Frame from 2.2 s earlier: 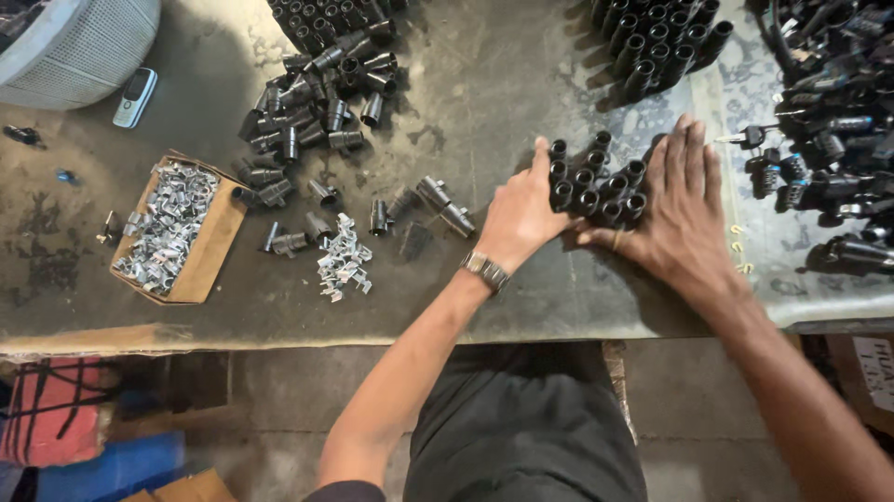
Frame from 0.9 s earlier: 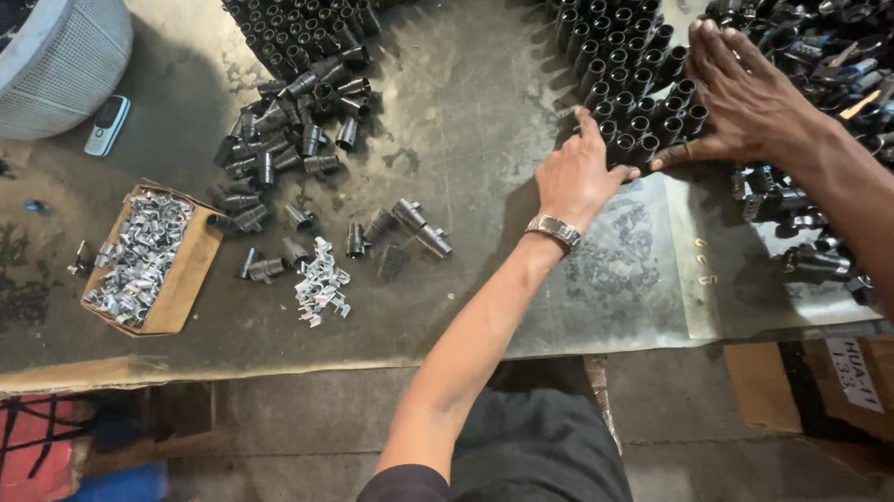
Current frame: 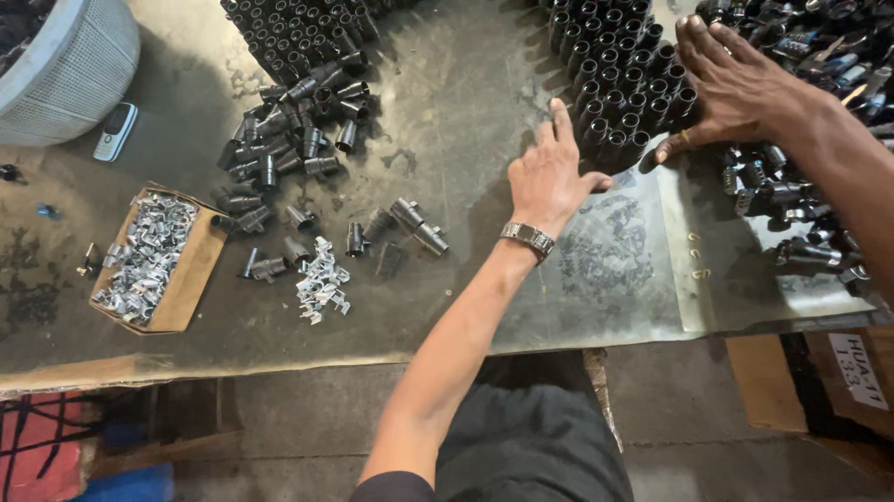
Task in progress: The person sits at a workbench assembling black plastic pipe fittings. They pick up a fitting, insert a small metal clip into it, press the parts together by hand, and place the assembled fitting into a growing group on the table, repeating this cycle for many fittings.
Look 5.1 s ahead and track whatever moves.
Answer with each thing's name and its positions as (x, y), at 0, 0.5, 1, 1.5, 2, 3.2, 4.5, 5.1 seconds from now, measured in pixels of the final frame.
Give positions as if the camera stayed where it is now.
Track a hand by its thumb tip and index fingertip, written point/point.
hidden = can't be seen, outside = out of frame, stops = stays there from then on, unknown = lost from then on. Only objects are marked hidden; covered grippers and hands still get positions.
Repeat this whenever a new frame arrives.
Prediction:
bunch of black pipe fittings: (631, 114) (631, 111) (635, 104) (606, 132) stops
black pipe fitting: (388, 258) (388, 258) (388, 258) (388, 258) (388, 258) (482, 341) (492, 356) (492, 363)
small metal clip: hidden hidden hidden hidden hidden hidden (464, 363) (482, 367)
left hand: (622, 184)/(549, 92) (652, 154)/(550, 74) (657, 164)/(550, 77) (503, 318)/(445, 212) (376, 328)/(349, 295) (429, 308)/(422, 295) (473, 369)/(466, 351) (495, 379)/(477, 355)
right hand: (633, 172)/(650, 14) (640, 172)/(661, 35) (642, 168)/(672, 38) (700, 162)/(718, 74) unknown

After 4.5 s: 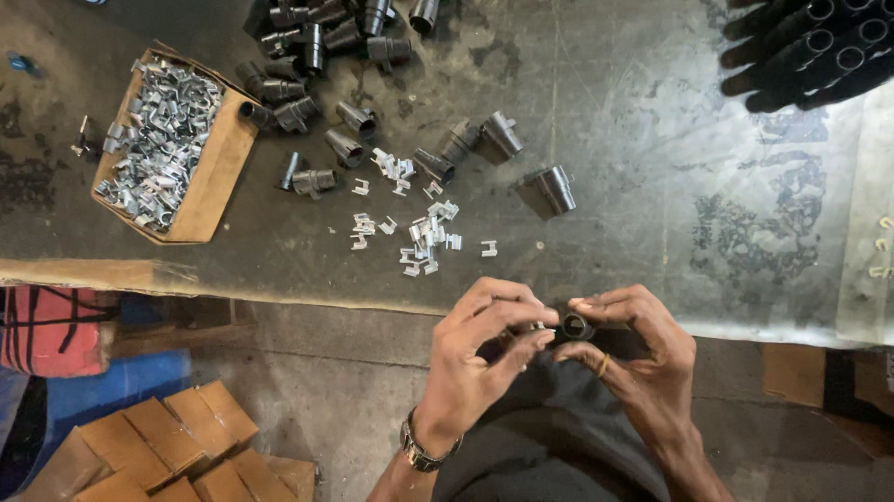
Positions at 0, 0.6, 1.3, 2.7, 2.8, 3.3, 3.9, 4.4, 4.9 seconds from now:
black pipe fitting: (576, 325) (571, 330) (706, 184) (724, 185) stops
black pipe fitting: (550, 191) (550, 191) (550, 191) (578, 259) (573, 271) (562, 305) (590, 298) (658, 248) (672, 243)
black pipe fitting: (501, 135) (501, 135) (501, 135) (501, 135) (501, 135) (501, 135) (501, 135) (501, 135) (539, 173)
small metal clip: (538, 326) (559, 333) hidden hidden hidden hidden hidden hidden hidden
small metal clip: (489, 248) (489, 248) (491, 250) (498, 299) (511, 299) (552, 308) hidden hidden hidden
small metal clip: hidden hidden hidden hidden hidden hidden hidden (464, 244) (489, 292)
left hand: (548, 333)/(544, 314) (571, 347)/(557, 320) (494, 262)/(485, 232) (516, 299)/(504, 290) (527, 305)/(515, 290) (553, 326)/(545, 298) (559, 323)/(539, 260) (474, 255)/(467, 231) (504, 289)/(490, 282)
right hand: (559, 349)/(585, 312) (565, 343)/(583, 316) (689, 203)/(723, 187) (587, 278)/(602, 241) (574, 292)/(589, 256) (561, 320)/(579, 289) (581, 302)/(599, 272) (602, 255)/(643, 227) (543, 195)/(563, 163)

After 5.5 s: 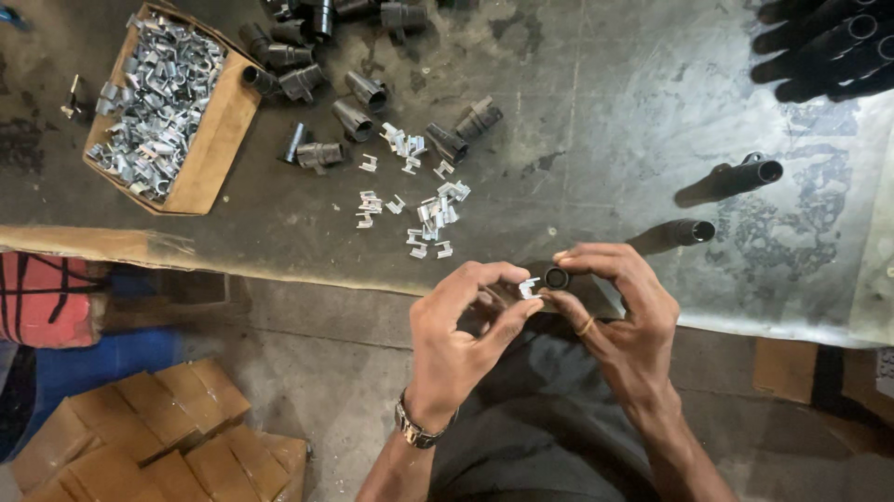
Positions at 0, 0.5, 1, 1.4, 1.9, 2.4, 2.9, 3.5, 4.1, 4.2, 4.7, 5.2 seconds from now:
black pipe fitting: (557, 278) (548, 285) (578, 268) (643, 199) stops
black pipe fitting: (479, 119) (479, 119) (479, 119) (479, 119) (511, 149) (547, 183) (582, 316) (581, 316) (588, 173) stops
black pipe fitting: (446, 141) (446, 141) (446, 141) (446, 141) (446, 141) (446, 141) (446, 141) (446, 141) (446, 141) (446, 141) (447, 146) (545, 252)
left hand: (534, 301)/(517, 275) (544, 303)/(529, 280) (576, 288)/(570, 248) (604, 231)/(588, 177) (481, 209)/(469, 182) (508, 251)/(485, 214) (538, 275)/(535, 251) (574, 339)/(570, 296) (546, 212)/(536, 171) (514, 233)/(503, 196) (511, 300)/(504, 281) (486, 310)/(471, 286)
right hand: (547, 291)/(569, 258) (545, 300)/(558, 272) (576, 280)/(592, 243) (596, 307)/(622, 293) (492, 129)/(468, 86) (536, 209)/(546, 165) (565, 327)/(581, 289) (570, 326)/(580, 292) (563, 311)/(575, 283) (558, 301)/(567, 274) (504, 187)/(451, 126) (548, 278)/(580, 234)

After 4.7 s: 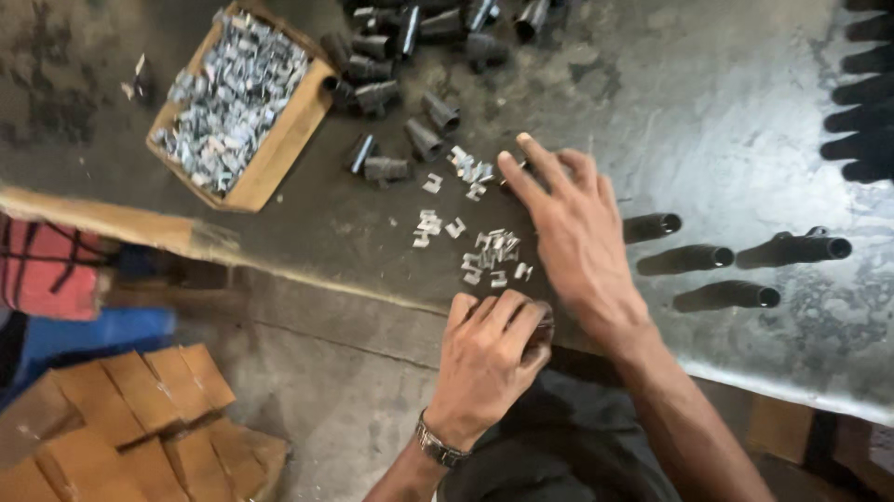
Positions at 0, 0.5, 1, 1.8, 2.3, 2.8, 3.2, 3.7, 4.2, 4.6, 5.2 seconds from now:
black pipe fitting: (511, 177) (598, 294) (630, 357) (593, 358) (598, 349) (670, 253) stops
black pipe fitting: (425, 139) (425, 139) (425, 139) (425, 139) (425, 139) (425, 139) (425, 139) (425, 139) (452, 100) (534, 136) (557, 215)
black pipe fitting: (441, 110) (441, 110) (441, 110) (441, 110) (441, 110) (441, 110) (441, 110) (441, 110) (462, 79) (542, 115) (580, 180)
black pipe fitting: (387, 169) (387, 169) (387, 169) (387, 169) (387, 169) (387, 169) (387, 169) (387, 169) (447, 182) (497, 192) (576, 209)
small metal clip: hidden (519, 331) (554, 344) (581, 361) hidden hidden hidden hidden hidden hidden hidden
left hand: (545, 334)/(543, 314) (523, 342)/(513, 316) (552, 356)/(547, 331) (582, 377)/(572, 349) (606, 382)/(591, 325) (592, 281)/(578, 243) (512, 287)/(463, 214) (413, 189)/(377, 108) (445, 125)/(451, 59) (518, 162)/(534, 99) (549, 246)/(575, 215)
right hand: (551, 221)/(510, 156) (586, 317)/(625, 278) (612, 371)/(615, 342) (580, 378)/(594, 333) (586, 372)/(611, 319) (608, 360)/(640, 338) (537, 274)/(538, 214) (516, 263)/(528, 212) (503, 276)/(516, 228) (500, 282)/(512, 236) (565, 328)/(588, 291)

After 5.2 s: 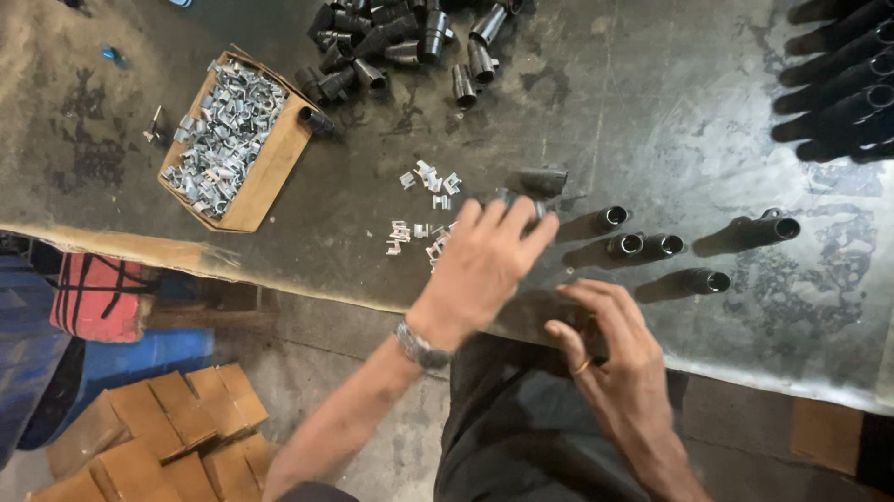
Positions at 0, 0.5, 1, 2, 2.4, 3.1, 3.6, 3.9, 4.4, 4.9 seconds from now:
black pipe fitting: (524, 215) (548, 283) (579, 339) (559, 351) (558, 345) (611, 268) stops
black pipe fitting: (542, 180) (542, 180) (542, 180) (542, 180) (542, 180) (548, 191) (554, 340) (596, 346) (568, 351) (575, 352)
black pipe fitting: (531, 209) (491, 203) stops
small metal clip: hidden hidden (472, 270) (550, 354) hidden hidden hidden hidden hidden hidden
small metal clip: hidden hidden hidden hidden hidden hidden hidden hidden (524, 320) (544, 329)
left hand: (528, 248)/(550, 217) (461, 297)/(453, 271) (478, 278)/(475, 258) (553, 369)/(543, 344) (576, 366)/(567, 327) (542, 206)/(544, 175) (489, 265)/(499, 234) (502, 296)/(515, 274) (528, 312)/(514, 305) (525, 330)/(547, 305)
right hand: (546, 327)/(567, 290) (539, 302)/(567, 268) (565, 352)/(585, 315) (560, 375)/(575, 343) (566, 361)/(586, 329) (554, 352)/(566, 323) (533, 338)/(536, 304) (575, 354)/(576, 337) (556, 366)/(567, 327) (562, 370)/(577, 332)

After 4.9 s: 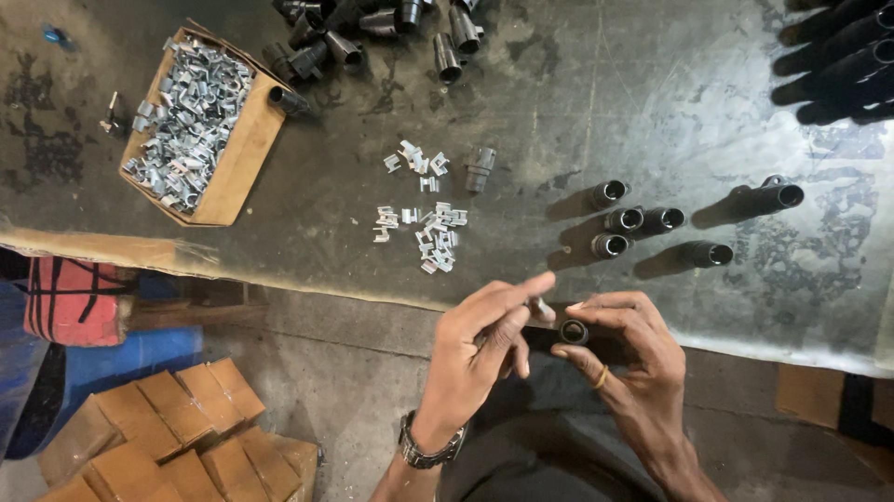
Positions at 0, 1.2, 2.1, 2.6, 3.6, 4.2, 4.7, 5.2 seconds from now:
black pipe fitting: (767, 199) (767, 199) (767, 199) (767, 199) (767, 199) (767, 199) (767, 199) (700, 149)
black pipe fitting: (708, 254) (708, 254) (708, 254) (708, 254) (708, 254) (708, 254) (708, 254) (689, 191)
black pipe fitting: (664, 219) (664, 219) (664, 219) (664, 219) (664, 219) (664, 219) (664, 219) (673, 163)
black pipe fitting: (606, 194) (606, 194) (606, 194) (606, 194) (606, 194) (606, 194) (606, 194) (629, 118)
black pipe fitting: (624, 220) (624, 220) (624, 220) (624, 220) (624, 220) (624, 220) (624, 220) (649, 150)
black pipe fitting: (608, 245) (608, 245) (608, 245) (608, 245) (608, 245) (608, 245) (608, 245) (645, 179)
black pipe fitting: (573, 330) (575, 330) (584, 244) (584, 244) (584, 244) (584, 244) (584, 244) (627, 147)
black pipe fitting: (479, 169) (479, 169) (478, 277) (551, 326) (560, 327) (531, 295) (570, 253) (601, 164)
small metal clip: hidden hidden hidden (464, 223) (542, 328) hidden hidden hidden
left hand: (522, 312)/(543, 286) (581, 355)/(571, 301) (500, 273)/(488, 251) (472, 233)/(470, 208) (546, 344)/(531, 318) (558, 308)/(542, 276) (590, 281)/(549, 177) (594, 187)/(585, 100)
right hand: (560, 350)/(574, 310) (571, 346)/(590, 306) (525, 321)/(529, 268) (526, 331)/(551, 309) (551, 338)/(575, 305) (573, 341)/(617, 304) (659, 297)/(818, 208) (625, 208)/(720, 79)

